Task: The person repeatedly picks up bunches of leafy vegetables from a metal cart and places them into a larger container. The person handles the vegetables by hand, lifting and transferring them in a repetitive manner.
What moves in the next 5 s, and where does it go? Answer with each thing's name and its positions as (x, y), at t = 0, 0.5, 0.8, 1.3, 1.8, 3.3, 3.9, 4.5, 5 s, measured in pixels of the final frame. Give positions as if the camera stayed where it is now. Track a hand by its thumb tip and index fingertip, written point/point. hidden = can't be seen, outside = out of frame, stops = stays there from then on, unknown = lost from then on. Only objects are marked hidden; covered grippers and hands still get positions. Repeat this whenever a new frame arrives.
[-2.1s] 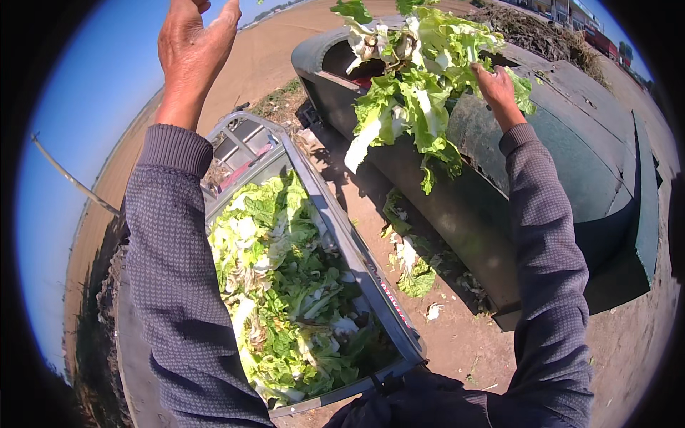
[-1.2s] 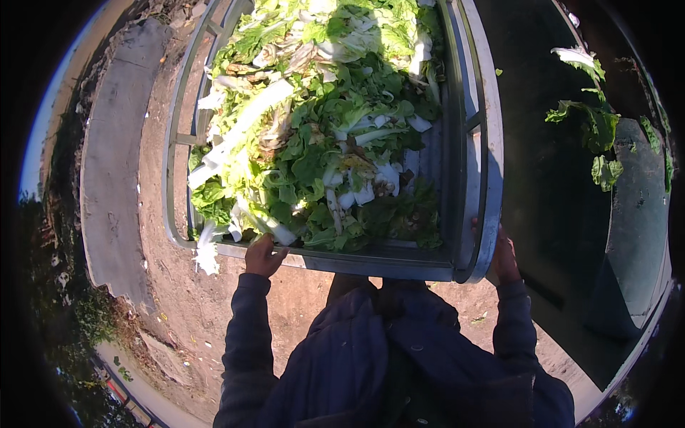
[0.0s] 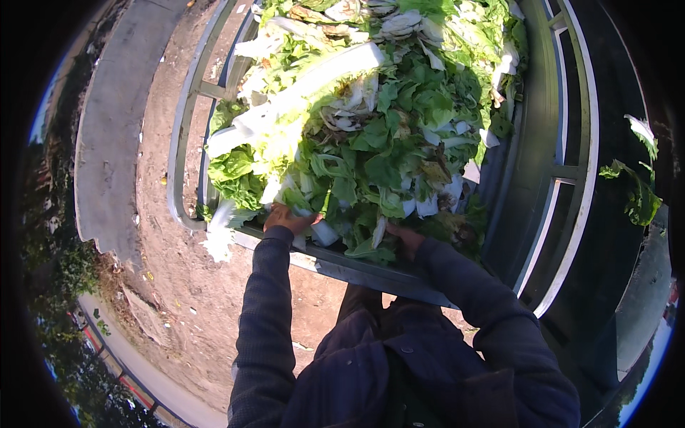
bunch of green leaves with white stalk: (337, 219) (335, 211) (327, 208) (302, 225) hidden hidden hidden hidden hidden
grey metal cart tailgate: (348, 270) (348, 270) (348, 270) (348, 270) (348, 270) hidden (408, 271) (390, 255) (373, 256)
left hand: (318, 219)/(278, 202) (315, 225)/(298, 203) (309, 231)/(292, 216) (309, 274)/(313, 243) unknown
right hand: (386, 226)/(377, 230) (365, 237)/(374, 223) (347, 234)/(353, 222) (302, 248)/(294, 222) unknown

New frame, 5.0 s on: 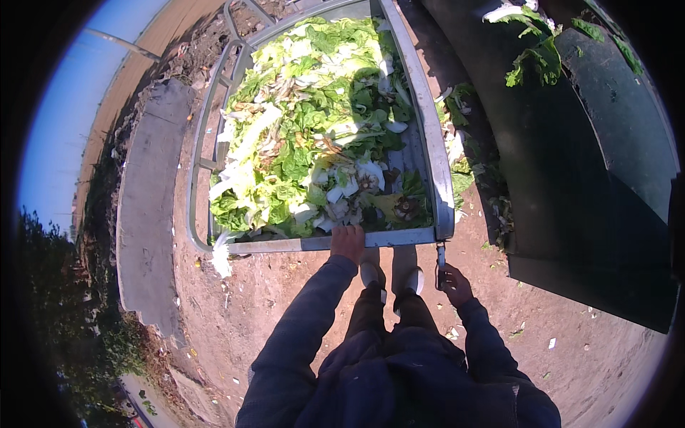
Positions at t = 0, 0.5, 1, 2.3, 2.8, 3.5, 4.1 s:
grey metal cart tailgate: (326, 243) (321, 241) (305, 242) (326, 253) (335, 252) (343, 246) (328, 244)
left hand: (356, 237)/(355, 234) (319, 280)/(307, 269) (239, 256)/(221, 254) (265, 262)/(261, 259) (253, 272)/(249, 269) (238, 283)/(231, 281) (236, 239)/(229, 235)
right hand: (442, 285)/(442, 266) (426, 281)/(426, 264) (318, 228)/(320, 222) (328, 228)/(335, 230) (329, 226)/(340, 230) (336, 225)/(343, 224) (365, 225)/(368, 231)

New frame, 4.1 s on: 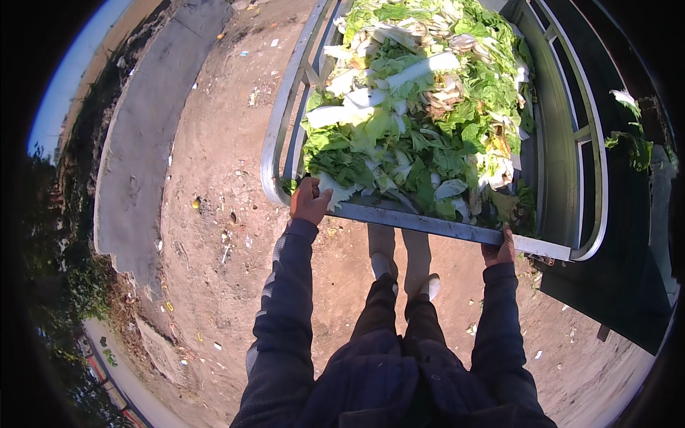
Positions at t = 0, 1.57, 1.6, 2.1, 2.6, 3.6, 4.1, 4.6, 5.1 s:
grey metal cart tailgate: (428, 225) (429, 241) (430, 239) (426, 238) (426, 238) (426, 238) (426, 238) hidden hidden
left hand: (330, 194)/(318, 185) (331, 198)/(312, 189) (330, 201)/(312, 190) (348, 286)/(335, 274) (347, 294)/(342, 283) (425, 314)/(417, 308) (459, 280)/(445, 273) (588, 211)/(578, 188) (584, 207)/(576, 187)
right hand: (510, 225)/(501, 229) (469, 270)/(470, 257) (474, 266)/(479, 252) (500, 207)/(520, 202) (497, 215)/(514, 208) unknown

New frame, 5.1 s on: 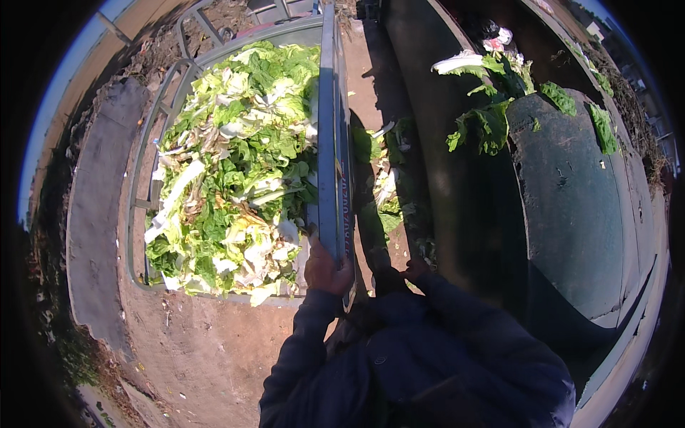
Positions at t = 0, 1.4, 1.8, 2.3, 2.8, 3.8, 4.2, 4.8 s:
grey metal cart side panel with rail: (334, 144) (334, 144) (334, 144) (334, 144) (334, 144) hidden hidden (333, 59)
left hand: (342, 256)/(319, 239) (342, 196)/(315, 188) (341, 138)/(317, 135) (341, 113)/(320, 114) unknown
right hand: (397, 274)/(406, 266) (441, 69)/(443, 69) (435, 4)/(443, 1) (352, 35)/(353, 39) (363, 37)/(350, 41) (349, 29)/(364, 31) (358, 43)/(363, 46) (355, 95)/(348, 103)

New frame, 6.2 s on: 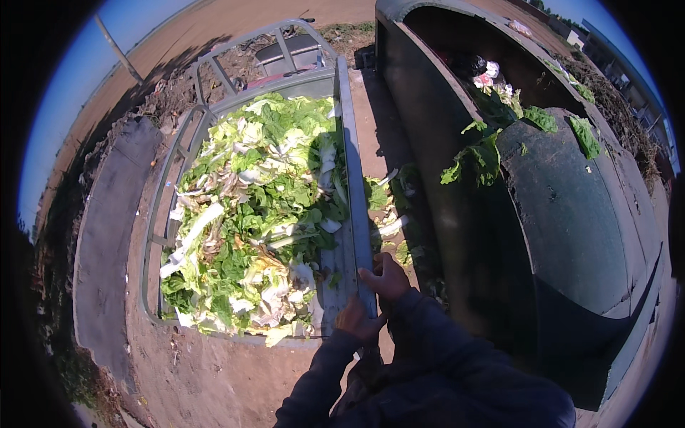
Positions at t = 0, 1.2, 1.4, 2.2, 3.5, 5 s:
grey metal cart side panel with rail: (355, 182) (357, 186) (357, 187) (349, 176) (343, 111) (333, 116)
left hand: (385, 316)/(358, 292) (378, 312)/(355, 282) (378, 309)/(353, 281) (368, 316)/(341, 311) (352, 162)/(329, 152) (349, 145)/(337, 153)
right hand: (357, 275)/(374, 260) (344, 283)/(360, 268) (345, 285)/(360, 270) (405, 236)/(408, 241) (373, 122)/(374, 122) (344, 71)/(343, 72)

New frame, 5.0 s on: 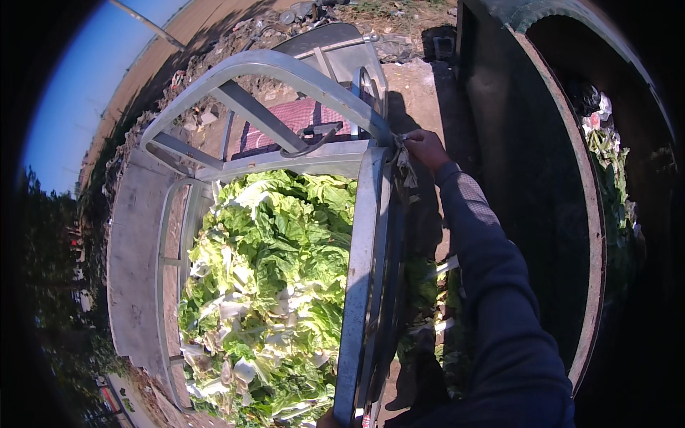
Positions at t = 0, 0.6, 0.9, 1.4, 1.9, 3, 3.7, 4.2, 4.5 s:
frayed grey tie strap: (402, 153) (399, 154) (396, 152) (404, 155) (406, 154) (401, 152) (400, 153) (416, 163) (421, 151)
right hand: (403, 142)/(402, 139) (399, 142)/(407, 138) (396, 144)/(405, 144) (401, 143)/(411, 143) (403, 146)/(408, 145) (402, 141)/(409, 139) (408, 146)/(406, 144) (426, 187)/(425, 187) (404, 163)/(406, 158)

